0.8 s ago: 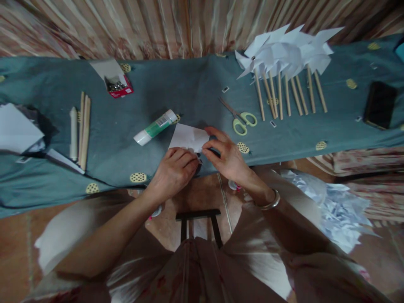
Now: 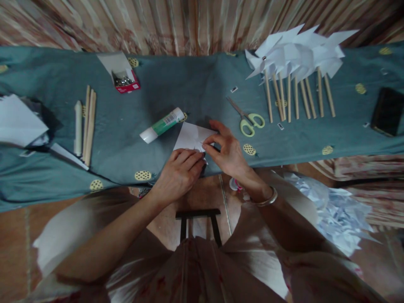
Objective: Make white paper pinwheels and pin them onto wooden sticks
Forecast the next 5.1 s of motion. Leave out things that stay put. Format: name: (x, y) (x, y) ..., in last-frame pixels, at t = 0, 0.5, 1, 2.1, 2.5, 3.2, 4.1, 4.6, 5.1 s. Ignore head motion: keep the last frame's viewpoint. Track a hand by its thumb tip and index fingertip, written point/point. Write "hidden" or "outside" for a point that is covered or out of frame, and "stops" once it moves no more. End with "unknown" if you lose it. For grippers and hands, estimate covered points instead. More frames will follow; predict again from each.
left hand: (201, 168)/(206, 163) (201, 168)/(205, 164) (199, 166)/(204, 161) (199, 166)/(205, 159) (199, 166)/(204, 158) (198, 160)/(206, 147) (203, 166)/(207, 150) stops
right hand: (205, 145)/(203, 148) (205, 145)/(202, 147) (205, 146)/(202, 145) (208, 146)/(205, 148) (207, 145)/(205, 148) (207, 146)/(204, 148) (212, 139)/(207, 133) (206, 130)/(204, 128) (206, 137)/(207, 136)

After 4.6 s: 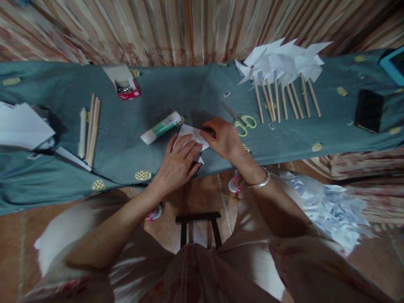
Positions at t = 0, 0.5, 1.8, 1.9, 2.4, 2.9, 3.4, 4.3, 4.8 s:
white paper square with diagonal cuts: (194, 140) (196, 142) (185, 139) (183, 139) (190, 141) (193, 144) (194, 148) stops
left hand: (200, 163)/(204, 148) (199, 162)/(204, 146) (180, 144)/(182, 150) (181, 140)/(186, 147) (192, 142)/(190, 146) (194, 144)/(193, 151) (196, 144)/(194, 153) (196, 145)/(193, 154) (197, 147)/(193, 154)
right hand: (202, 131)/(200, 130) (203, 138)/(203, 137) (201, 146)/(202, 149) (198, 148)/(199, 152) (206, 139)/(206, 132) (204, 134)/(207, 133) (209, 140)/(206, 141) (210, 146)/(202, 151) (208, 146)/(202, 152)

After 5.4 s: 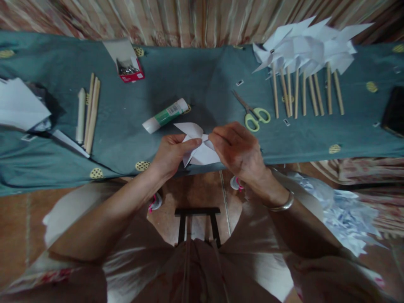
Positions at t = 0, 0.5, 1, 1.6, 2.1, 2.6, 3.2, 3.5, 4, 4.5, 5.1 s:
white paper square with diagonal cuts: (201, 142) (202, 142) (201, 142) (204, 141) (204, 141) (203, 141) (203, 142) (203, 142) (204, 140) (209, 117) (200, 107)
left hand: (203, 142)/(198, 146) (206, 142)/(199, 144) (203, 145)/(199, 145) (203, 141)/(200, 145) (205, 143)/(202, 145) (208, 144)/(204, 144) (209, 146)/(204, 147) (208, 146)/(203, 147) (209, 143)/(205, 144) (199, 119)/(207, 123) (205, 110)/(199, 111)
right hand: (214, 140)/(207, 144) (214, 125)/(213, 144) (205, 136)/(210, 147) (205, 133)/(217, 148) (206, 134)/(219, 148) (203, 138)/(211, 146) (199, 145)/(207, 149) (201, 146)/(205, 146) (201, 144)/(206, 145) (210, 121)/(211, 124) (202, 109)/(205, 115)

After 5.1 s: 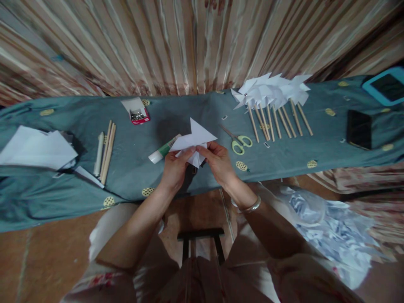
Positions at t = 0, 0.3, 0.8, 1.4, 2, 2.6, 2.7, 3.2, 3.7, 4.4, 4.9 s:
white paper square with diagonal cuts: (194, 144) (193, 144) (195, 146) (195, 147) (197, 148) (195, 143) (194, 143) (194, 143) (197, 145) (205, 159) (208, 162)
left hand: (198, 147)/(194, 146) (196, 147)/(193, 146) (197, 149)/(193, 147) (197, 149)/(193, 146) (199, 150)/(196, 147) (198, 146)/(194, 145) (197, 146)/(194, 144) (197, 145)/(194, 144) (199, 148)/(196, 144) (204, 160)/(201, 153) (207, 163)/(202, 158)
right hand: (196, 146)/(199, 148) (195, 147)/(197, 149) (220, 133)/(214, 142) (218, 140)/(217, 142) (204, 158)/(207, 144) (201, 152)/(207, 149) (203, 150)/(207, 152) (208, 142)/(210, 145) (223, 138)/(219, 137) (221, 167)/(219, 162) (215, 166)/(213, 167)

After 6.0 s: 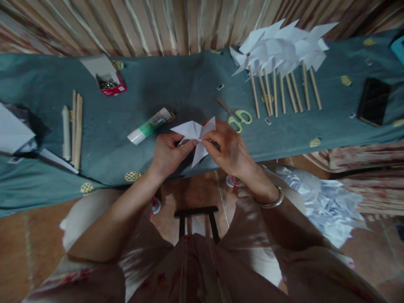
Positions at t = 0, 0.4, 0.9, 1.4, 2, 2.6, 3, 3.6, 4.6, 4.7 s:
white paper square with diagonal cuts: (198, 140) (199, 141) (197, 140) (192, 135) (193, 137) (193, 137) (192, 133) stops
left hand: (198, 143)/(188, 150) (199, 145)/(189, 155) (196, 141)/(188, 151) (195, 136)/(193, 133) (196, 137)/(192, 139) (194, 138)/(190, 143) (193, 135)/(189, 137) (193, 135)/(190, 133) stops
right hand: (203, 142)/(203, 149) (205, 142)/(202, 150) (202, 142)/(199, 144) (194, 139)/(198, 136) (192, 138)/(195, 136) (190, 136)/(194, 138) (191, 132)/(196, 137) (191, 133)/(198, 139) (192, 134)/(193, 134) (193, 134)/(193, 134)

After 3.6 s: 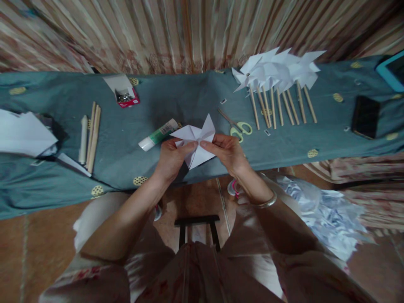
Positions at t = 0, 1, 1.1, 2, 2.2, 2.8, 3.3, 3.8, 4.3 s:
white paper square with diagonal cuts: (198, 142) (198, 141) (198, 142) (204, 151) (203, 152) (193, 138) (187, 131) (185, 132) (192, 136)
left hand: (200, 144)/(196, 141) (200, 142)/(198, 141) (201, 143)/(198, 141) (210, 155)/(204, 152) (209, 155)/(202, 153) (194, 137)/(191, 136) (187, 131)/(185, 129) (185, 131)/(185, 128) (193, 139)/(191, 134)
right hand: (199, 142)/(204, 147) (199, 143)/(199, 143) (199, 143)/(199, 143) (204, 154)/(203, 154) (203, 155)/(205, 155) (206, 133)/(210, 132) (209, 126)/(207, 124) (205, 145)/(197, 140) (208, 144)/(200, 141)

